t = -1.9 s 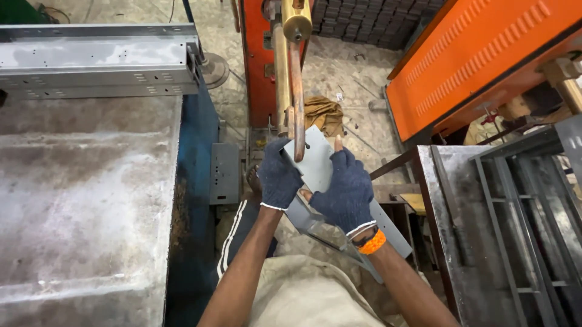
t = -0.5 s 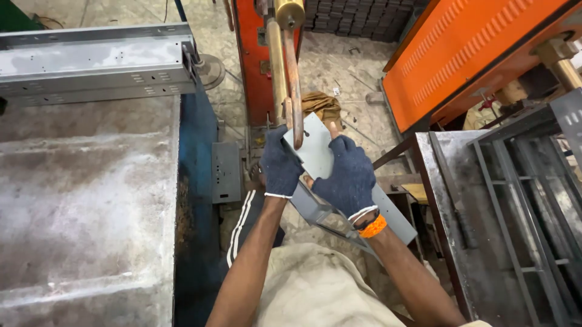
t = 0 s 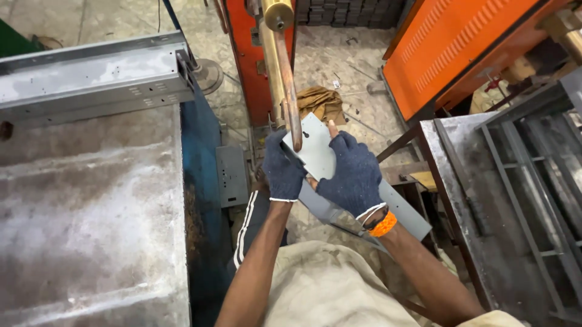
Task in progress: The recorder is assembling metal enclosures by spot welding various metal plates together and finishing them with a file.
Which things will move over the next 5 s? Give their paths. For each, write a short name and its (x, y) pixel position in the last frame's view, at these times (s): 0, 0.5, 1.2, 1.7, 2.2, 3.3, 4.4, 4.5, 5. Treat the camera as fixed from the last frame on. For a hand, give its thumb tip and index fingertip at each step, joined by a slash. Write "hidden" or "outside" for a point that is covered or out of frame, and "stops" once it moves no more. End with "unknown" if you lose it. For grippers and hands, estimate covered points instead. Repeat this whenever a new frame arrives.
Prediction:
grey sheet-metal enclosure frame: (336, 182) (337, 179) (333, 178) (333, 179) (332, 177) (347, 179) (347, 168) (351, 166) (355, 158)
small flat metal strip: (293, 155) (293, 152) (291, 147) (291, 146) (289, 146) (300, 156) (302, 156) (304, 157) (306, 159)
left hand: (299, 150)/(286, 135) (299, 142)/(286, 131) (302, 152)/(286, 125) (309, 154)/(288, 126) (311, 153)/(285, 126) (316, 164)/(292, 133) (321, 161)/(291, 134) stops
right hand: (312, 176)/(335, 121) (312, 177)/(333, 118) (312, 177)/(337, 120) (313, 181)/(337, 119) (311, 179)/(333, 117) (325, 184)/(340, 119) (336, 175)/(340, 110) (340, 175)/(336, 111) (341, 175)/(332, 112)

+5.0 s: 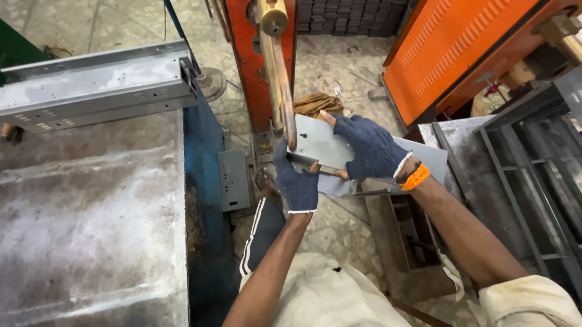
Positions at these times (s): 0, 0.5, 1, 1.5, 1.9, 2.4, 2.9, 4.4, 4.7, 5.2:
grey sheet-metal enclosure frame: (350, 159) (351, 159) (350, 162) (351, 170) (342, 195) (313, 195) (338, 219) (335, 206) (334, 206) (276, 202)
small flat metal strip: (303, 160) (304, 160) (303, 161) (304, 162) (302, 166) hidden hidden (284, 152) (282, 153) (340, 171)
left hand: (321, 161)/(288, 141) (320, 163)/(288, 143) (321, 163)/(288, 143) (321, 166)/(288, 141) (317, 175)/(295, 143) (302, 176)/(295, 139) (301, 198)/(296, 163) (276, 164)/(280, 175) (276, 169)/(280, 180) (325, 184)/(329, 176)
right hand: (337, 175)/(327, 113) (338, 177)/(325, 114) (339, 176)/(326, 113) (336, 181)/(331, 118) (327, 197)/(345, 134) (304, 196)/(347, 152) (316, 215)/(355, 160) (413, 249)/(460, 168) (420, 247)/(462, 169) (337, 222)/(342, 211)

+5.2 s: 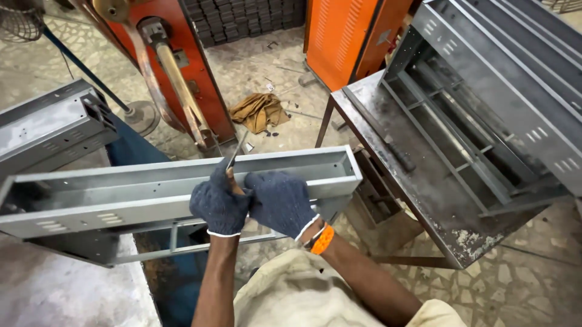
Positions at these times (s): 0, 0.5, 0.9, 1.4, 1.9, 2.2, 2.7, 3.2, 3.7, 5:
grey sheet-metal enclosure frame: (182, 202) (216, 200) (215, 217) (218, 213) (231, 234) (223, 255) (209, 256) (198, 224) (190, 199) (181, 191)
small flat metal strip: (236, 153) (203, 184) (247, 190) (31, 204) (155, 204) (199, 197) (185, 194) (169, 174) (160, 132) (176, 163)
left hand: (226, 170)/(227, 161) (204, 193)/(200, 170) (249, 197)/(243, 176) (26, 234)/(38, 215) (137, 214)/(148, 218) (184, 204)/(198, 214) (175, 204)/(189, 214) (159, 185)/(174, 197) (148, 139)/(164, 151) (156, 166)/(169, 166)
right hand: (251, 201)/(252, 189) (266, 205)/(278, 195) (247, 218)/(243, 207) (250, 217)/(259, 203) (267, 223)/(279, 212) (283, 229)/(284, 215) (249, 207)/(246, 193) (219, 215)/(227, 154) (210, 172)/(218, 123) (210, 162)/(218, 149)

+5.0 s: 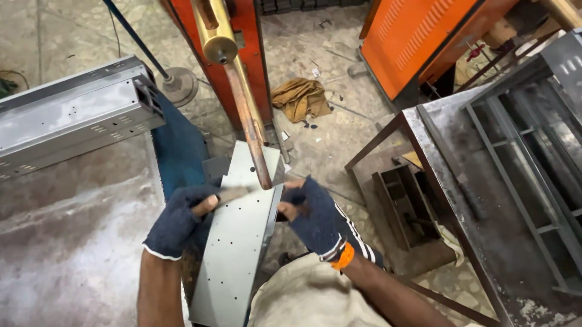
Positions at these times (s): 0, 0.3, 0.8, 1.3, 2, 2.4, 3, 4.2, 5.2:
grey sheet-metal enclosure frame: (238, 232) (234, 238) (238, 230) (238, 229) (237, 228) (240, 230) (241, 231) (236, 242) (236, 244)
small flat metal strip: (234, 193) (244, 213) (276, 211) (285, 161) (277, 151) (279, 154) (281, 156) (279, 169) (279, 176)
left hand: (214, 196)/(225, 194) (226, 211)/(231, 208) (229, 191)/(221, 162) (235, 181)/(225, 160) (238, 181)/(227, 162) (238, 180)/(229, 162) (239, 181)/(227, 163) (235, 188)/(232, 178) (235, 187)/(231, 174)
right hand: (277, 206)/(284, 189) (253, 223)/(265, 204) (285, 214)/(283, 211) (296, 173)/(290, 159) (279, 162)/(272, 148) (283, 172)/(273, 150) (283, 178)/(271, 148) (277, 169)/(271, 160) (254, 196)/(267, 163)

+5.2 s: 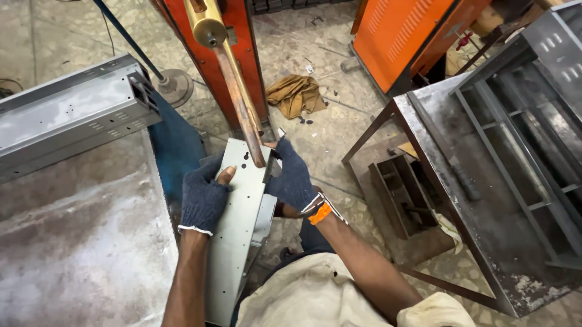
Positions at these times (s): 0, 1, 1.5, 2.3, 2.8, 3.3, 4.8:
left hand: (233, 167)/(229, 157) (237, 167)/(231, 162) (234, 167)/(229, 161) (235, 167)/(228, 162) (234, 166)/(230, 161) (234, 165)/(230, 157) (241, 157)/(232, 148)
right hand: (252, 176)/(263, 144) (259, 177)/(270, 144) (271, 155)/(263, 148) (262, 184)/(266, 143) (257, 178)/(269, 144) (289, 140)/(265, 144) (269, 171)/(276, 138)

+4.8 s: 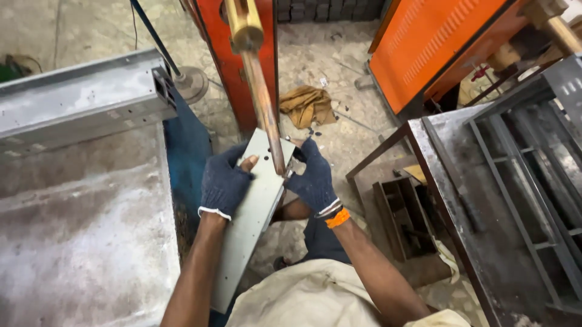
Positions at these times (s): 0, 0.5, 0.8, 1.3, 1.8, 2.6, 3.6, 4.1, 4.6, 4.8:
grey sheet-metal enclosure frame: (247, 211) (229, 203) (218, 205) (216, 199) (213, 200) (231, 220) (281, 271) (342, 297) (393, 277) (440, 272)
small flat metal strip: (297, 154) (287, 159) (286, 170) (286, 172) (287, 170) (289, 176) (340, 209) (385, 222) (437, 237) (446, 178)
left hand: (256, 155)/(247, 146) (245, 145)/(239, 142) (249, 143)/(237, 150) (252, 140)/(239, 147) (250, 145)/(236, 153) (245, 157)/(237, 173) (321, 217)/(310, 194) (409, 277)/(396, 271) (460, 254)/(433, 250) (471, 199)/(445, 204)
right hand: (280, 172)/(291, 141) (272, 180)/(292, 150) (273, 189)/(287, 163) (277, 188)/(284, 163) (291, 189)/(294, 180) (290, 179)/(292, 173) (352, 216)/(355, 212) (428, 308)/(430, 286) (414, 325)/(425, 323) outside

